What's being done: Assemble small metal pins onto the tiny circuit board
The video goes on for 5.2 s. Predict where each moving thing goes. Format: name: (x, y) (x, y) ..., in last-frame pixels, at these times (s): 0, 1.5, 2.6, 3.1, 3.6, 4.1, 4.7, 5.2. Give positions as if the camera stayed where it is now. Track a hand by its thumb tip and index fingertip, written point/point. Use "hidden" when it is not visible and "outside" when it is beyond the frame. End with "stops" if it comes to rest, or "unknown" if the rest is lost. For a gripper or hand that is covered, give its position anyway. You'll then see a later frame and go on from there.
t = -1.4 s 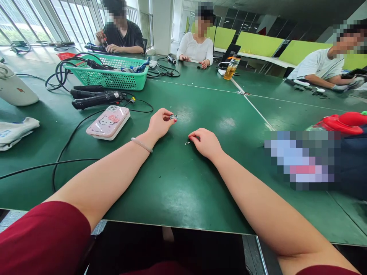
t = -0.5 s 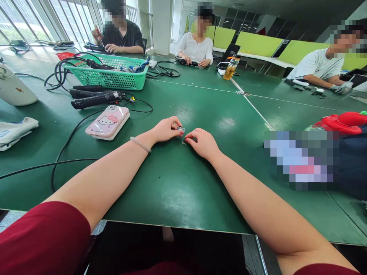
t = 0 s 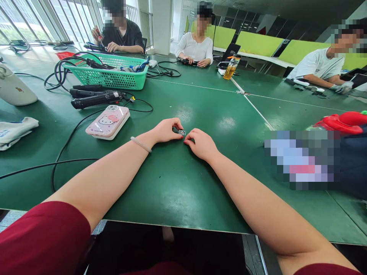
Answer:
left hand: (181, 137)/(180, 131) (187, 144)/(184, 136) (182, 135)/(179, 130) (182, 136)/(179, 131) (183, 138)/(179, 131) (184, 140)/(180, 133) stops
right hand: (185, 141)/(186, 143) (186, 136)/(190, 137) (187, 142)/(185, 146) (184, 145)/(187, 146) (194, 141)/(192, 142) (191, 137)/(190, 140) (191, 139)/(191, 139) (191, 134)/(190, 137)

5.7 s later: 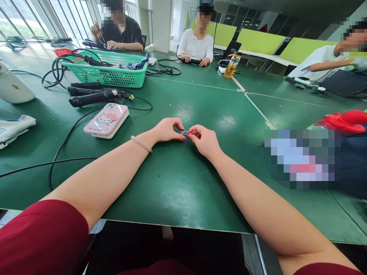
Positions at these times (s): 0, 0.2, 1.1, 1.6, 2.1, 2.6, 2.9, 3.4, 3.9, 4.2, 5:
small metal pin: hidden hidden hidden hidden (189, 141) (188, 135) (187, 135) (189, 133) hidden hidden hidden
left hand: (186, 139)/(181, 132) (186, 140)/(181, 133) (186, 136)/(181, 129) (186, 137)/(182, 130) (187, 137)/(182, 130) (188, 142)/(185, 134) (187, 142)/(185, 135) (188, 139)/(185, 131) (189, 136)/(189, 129) (190, 134)/(189, 129) (191, 133)/(192, 130)
right hand: (189, 135)/(188, 134) (188, 135)/(187, 134) (192, 145)/(193, 146) (188, 147)/(191, 149) (193, 141)/(193, 142) (192, 134)/(191, 137) (190, 135)/(189, 137) (189, 135)/(188, 133) (189, 134)/(190, 133) (189, 134)/(190, 133) (185, 135)/(189, 136)

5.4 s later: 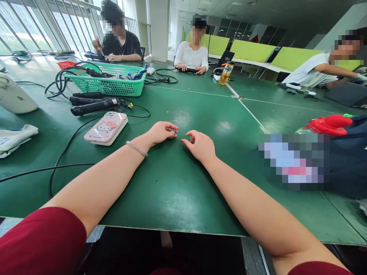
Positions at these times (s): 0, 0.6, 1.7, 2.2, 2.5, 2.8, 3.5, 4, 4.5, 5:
tiny circuit board: (174, 131) hidden (181, 130) (180, 129) (186, 134) (188, 136) (188, 137) (177, 130) (178, 131) (179, 133)
left hand: (175, 134)/(177, 130) (143, 124)/(144, 121) (185, 129)/(187, 129) (183, 133)/(185, 128) (187, 139)/(190, 132) (188, 142)/(193, 133) (185, 142)/(193, 130) (180, 135)/(182, 131) stops
right hand: (182, 140)/(186, 138) (190, 136)/(192, 136) (184, 145)/(184, 146) (192, 133)/(194, 133) (189, 136)/(192, 135) (189, 138)/(194, 134) (186, 140)/(192, 133) (200, 140)/(198, 140) (184, 146)/(185, 147) (185, 145)/(185, 148)

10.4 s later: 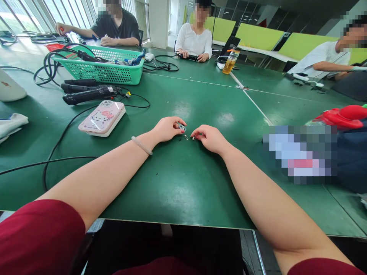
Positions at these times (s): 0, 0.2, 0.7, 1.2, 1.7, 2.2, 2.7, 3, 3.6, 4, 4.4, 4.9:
tiny circuit board: (182, 128) (182, 128) (182, 128) (182, 129) (184, 132) (186, 131) (186, 131) (187, 132) (185, 131) (186, 130) (181, 120) (185, 127)
small metal pin: (193, 138) (193, 138) (190, 137) (190, 135) (190, 134) (188, 131) hidden hidden hidden hidden hidden hidden
left hand: (183, 132)/(185, 127) (183, 132)/(185, 127) (184, 132)/(185, 128) (184, 133)/(185, 128) (186, 138)/(184, 131) (190, 140)/(187, 132) (191, 139)/(187, 132) (190, 139)/(188, 131) (189, 138)/(186, 131) (191, 137)/(187, 130) (185, 123)/(181, 120) (188, 134)/(182, 126)
right hand: (198, 137)/(192, 138) (195, 138)/(193, 140) (192, 136)/(191, 138) (191, 134)/(192, 136) (193, 131)/(192, 135) (189, 131)/(189, 134) (188, 132)/(190, 134) (191, 130)/(191, 131) (192, 131)/(190, 133) (192, 129)/(187, 130) (182, 141)/(180, 139) (189, 130)/(190, 132)

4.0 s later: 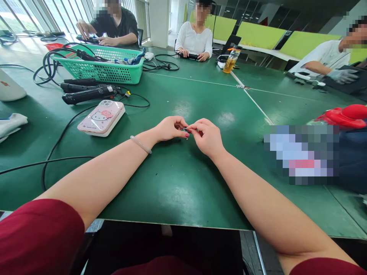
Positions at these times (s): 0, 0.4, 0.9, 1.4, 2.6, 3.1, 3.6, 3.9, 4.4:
tiny circuit board: (186, 130) (180, 120) (184, 127) (184, 126) (184, 126) (184, 128) (185, 130) (186, 130) (182, 129)
small metal pin: (187, 139) (187, 139) (187, 139) (187, 139) (183, 138) (186, 136) (187, 130) hidden hidden
left hand: (191, 137)/(186, 130) (185, 123)/(181, 119) (187, 134)/(182, 126) (188, 134)/(183, 126) (189, 130)/(185, 125) (188, 134)/(185, 127) (188, 138)/(185, 131) (188, 136)/(186, 129) (188, 132)/(190, 127)
right hand: (191, 128)/(187, 130) (182, 141)/(180, 139) (189, 130)/(189, 132) (189, 129)/(190, 132) (187, 138)/(187, 141) (190, 135)/(190, 138) (190, 130)/(189, 133) (191, 129)/(189, 129) (183, 133)/(187, 134)

